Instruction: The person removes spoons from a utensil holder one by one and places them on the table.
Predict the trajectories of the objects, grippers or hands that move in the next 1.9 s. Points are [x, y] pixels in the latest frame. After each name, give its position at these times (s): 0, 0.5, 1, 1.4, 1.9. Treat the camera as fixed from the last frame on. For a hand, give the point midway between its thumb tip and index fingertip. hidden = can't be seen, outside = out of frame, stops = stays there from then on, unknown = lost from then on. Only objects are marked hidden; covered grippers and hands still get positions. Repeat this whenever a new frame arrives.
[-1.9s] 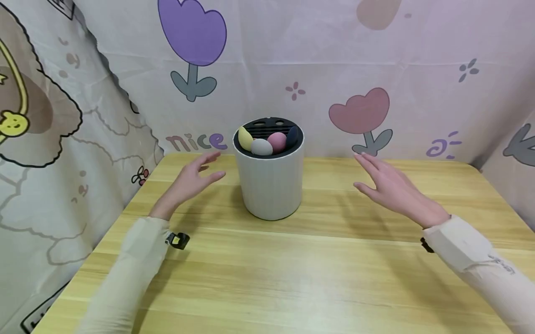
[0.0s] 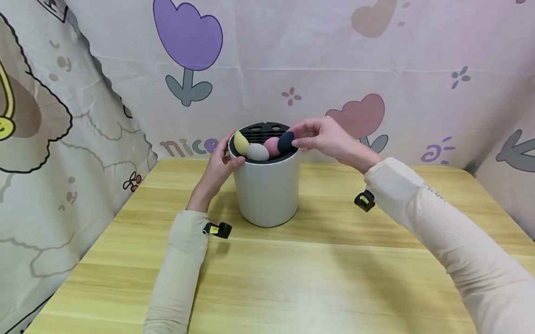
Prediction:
dark blue spoon: [286, 142] [285, 143] [287, 134] [290, 117] [294, 98]
right hand: [286, 139] [286, 141] [286, 132] [290, 114] [295, 91]

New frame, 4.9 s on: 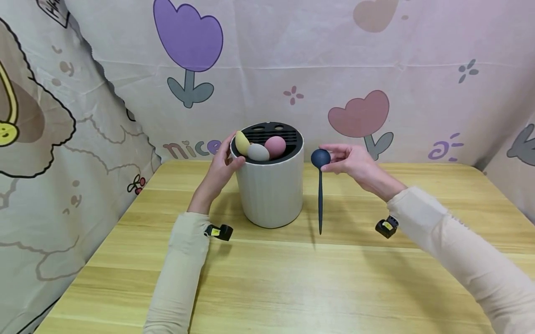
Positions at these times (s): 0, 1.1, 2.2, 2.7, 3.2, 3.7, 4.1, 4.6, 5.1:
dark blue spoon: [320, 161] [317, 188] [313, 203] stops
right hand: [316, 158] [314, 187] [310, 201] [309, 200] [311, 201] [313, 197] [312, 190] [314, 166] [310, 152]

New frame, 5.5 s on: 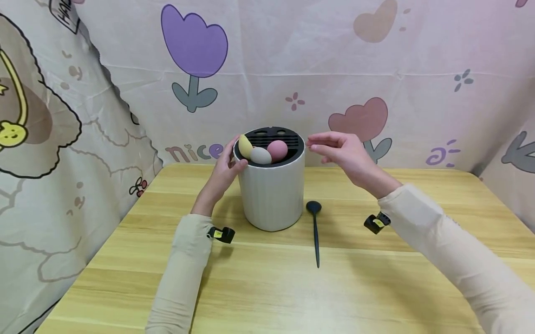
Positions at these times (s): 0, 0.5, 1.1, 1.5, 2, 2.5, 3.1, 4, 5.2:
pink spoon: [277, 149] [277, 149] [277, 149] [276, 152] [277, 152] [278, 147] [282, 131] [290, 103] [322, 85]
right hand: [304, 143] [289, 137] [277, 142] [273, 149] [275, 151] [276, 144] [280, 125] [288, 93] [323, 74]

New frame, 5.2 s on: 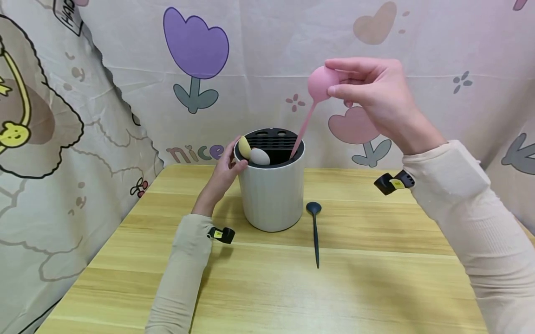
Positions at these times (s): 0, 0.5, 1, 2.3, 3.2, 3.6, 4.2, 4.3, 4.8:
pink spoon: [323, 86] [333, 75] [333, 101] [330, 173] [332, 195] [331, 199] [330, 206] [330, 207] [329, 210]
right hand: [324, 76] [333, 70] [330, 97] [327, 171] [328, 193] [328, 199] [327, 206] [327, 207] [325, 211]

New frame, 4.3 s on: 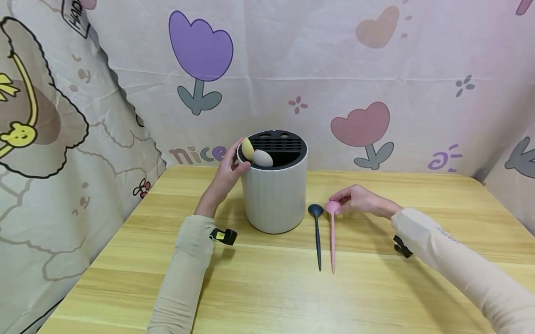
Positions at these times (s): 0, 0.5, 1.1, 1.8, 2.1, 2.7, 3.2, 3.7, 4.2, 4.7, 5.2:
white spoon: [262, 159] [262, 159] [262, 159] [262, 159] [262, 159] [262, 159] [262, 159] [262, 159] [263, 158] [267, 154] [274, 140]
right hand: [329, 209] [327, 213] [329, 209] [324, 173] [321, 160] [300, 152] [266, 152] [262, 155] [263, 158] [268, 153] [275, 139]

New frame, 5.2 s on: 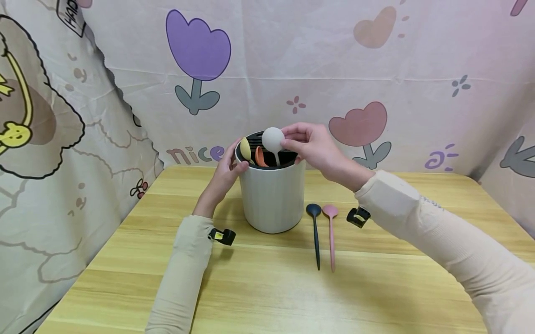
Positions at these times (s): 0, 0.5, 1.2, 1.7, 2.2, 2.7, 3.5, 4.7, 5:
white spoon: [273, 140] [279, 128] [295, 95] [317, 72] [320, 101] [319, 127] [322, 162] [345, 192] [347, 198]
right hand: [274, 139] [278, 119] [295, 87] [321, 62] [321, 96] [319, 124] [321, 159] [342, 192] [345, 199]

